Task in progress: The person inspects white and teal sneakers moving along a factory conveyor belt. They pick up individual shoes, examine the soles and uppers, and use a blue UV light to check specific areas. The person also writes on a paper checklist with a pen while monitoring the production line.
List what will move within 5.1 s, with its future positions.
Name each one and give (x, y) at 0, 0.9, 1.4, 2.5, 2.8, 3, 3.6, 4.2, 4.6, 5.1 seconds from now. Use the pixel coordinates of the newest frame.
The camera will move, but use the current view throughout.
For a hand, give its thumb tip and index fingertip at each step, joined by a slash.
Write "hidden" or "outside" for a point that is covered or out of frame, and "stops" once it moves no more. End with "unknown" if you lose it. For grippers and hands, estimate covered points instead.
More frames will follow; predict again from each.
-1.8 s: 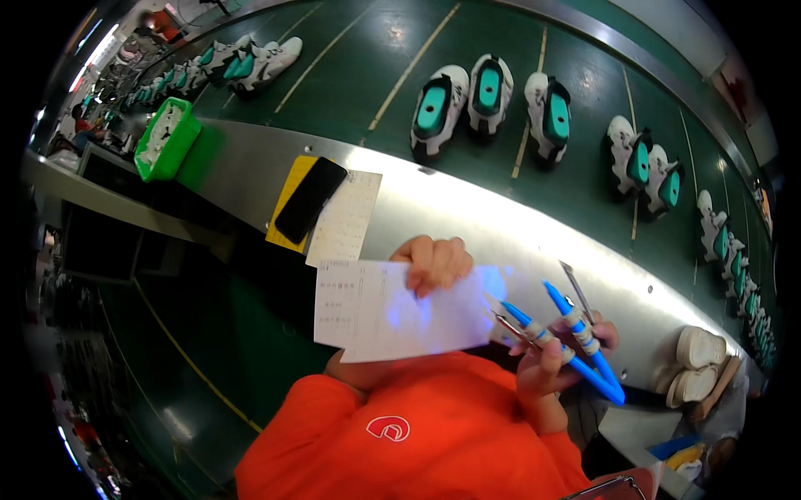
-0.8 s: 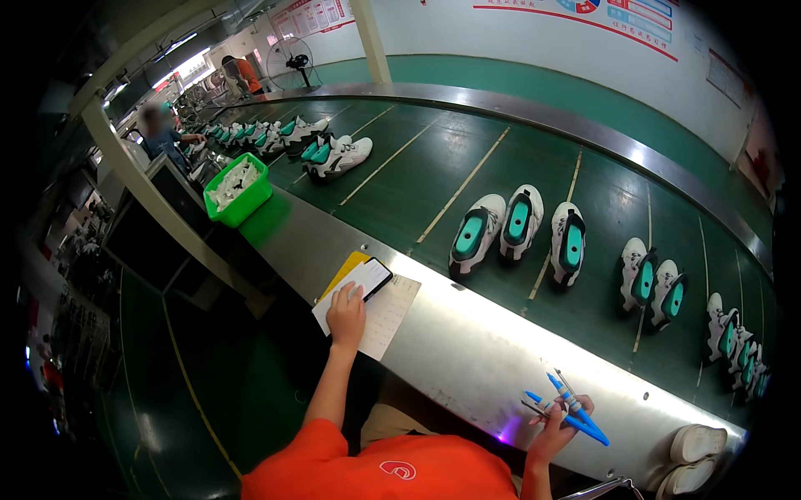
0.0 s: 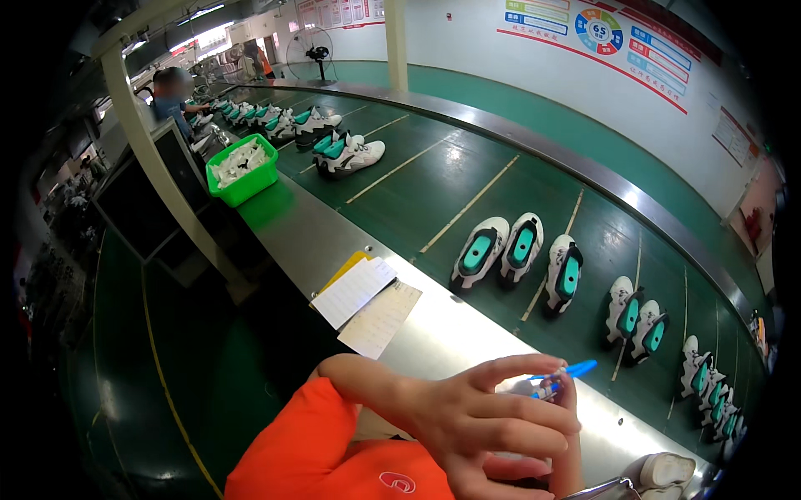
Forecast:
blue pen with rubber-banded metal rod: (551, 377) (567, 384) (568, 382) (567, 382) (568, 381) (568, 382) (564, 382) (545, 373) (541, 368) (542, 365)
left hand: (544, 459)/(547, 482) (532, 314)/(532, 309) (532, 313)/(532, 310) (533, 319)/(533, 316) (533, 320)/(534, 317) (533, 321)/(534, 317) (534, 323)/(535, 319) (512, 320)/(515, 319) (508, 324)/(508, 325) (510, 324)/(512, 325)
right hand: (560, 371)/(553, 369) (575, 361)/(567, 368) (574, 360)/(561, 363) (570, 358)/(562, 366) (572, 361)/(561, 363) (573, 362)/(560, 361) (569, 361)/(557, 363) (553, 363)/(545, 367) (546, 359)/(538, 366) (547, 358)/(538, 364)

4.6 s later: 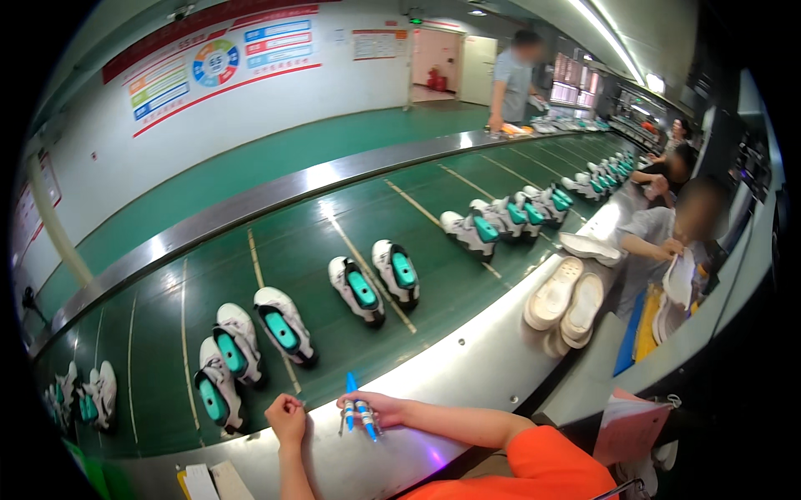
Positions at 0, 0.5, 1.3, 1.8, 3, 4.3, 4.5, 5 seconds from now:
blue pen with rubber-banded metal rod: (349, 405) (348, 402) (349, 404) (349, 402) (340, 406) (343, 408) (346, 411) (349, 429)
blue pen with rubber-banded metal rod: (365, 416) (364, 413) (364, 415) (365, 414) (355, 416) (357, 418) (360, 420) (362, 435)
left hand: (295, 406)/(296, 407) (295, 405)/(297, 404) (304, 404)/(301, 402) (305, 404)/(302, 402) (298, 406)/(296, 402) (280, 401)/(280, 401) (286, 401)/(288, 400) (323, 402)/(334, 393)
right hand: (343, 396)/(345, 408) (343, 394)/(345, 405) (343, 395)/(344, 406) (344, 395)/(344, 406) (335, 398)/(335, 410) (337, 399)/(336, 411) (339, 402)/(338, 414) (344, 428)/(339, 437)

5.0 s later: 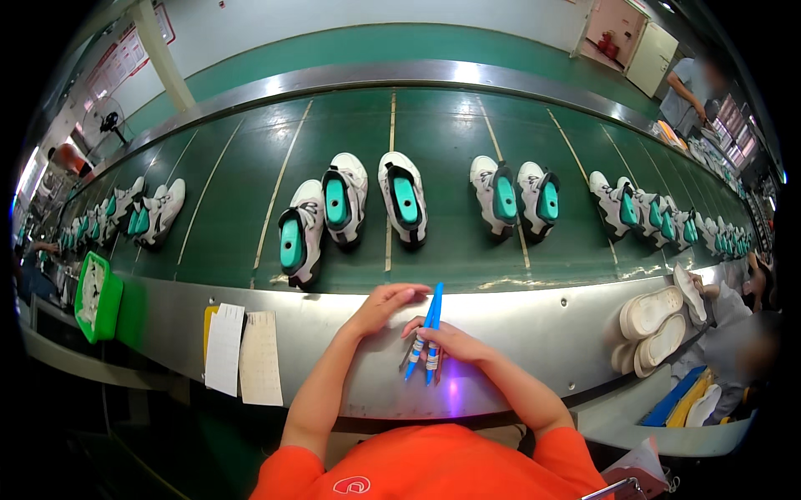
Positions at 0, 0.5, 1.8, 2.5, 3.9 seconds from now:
blue pen with rubber-banded metal rod: (423, 334) (419, 328) (404, 335) stops
blue pen with rubber-banded metal rod: (433, 346) (436, 338) (441, 333) (448, 331) (448, 331)
left hand: (410, 294)/(423, 289) (419, 309)/(425, 303) (416, 311)/(416, 287) (386, 277)/(379, 269) (378, 278)/(382, 276)
right hand: (418, 330)/(406, 336) (421, 328)/(414, 325) (434, 320)/(447, 301) (455, 303)/(457, 292) (472, 287)/(491, 251)

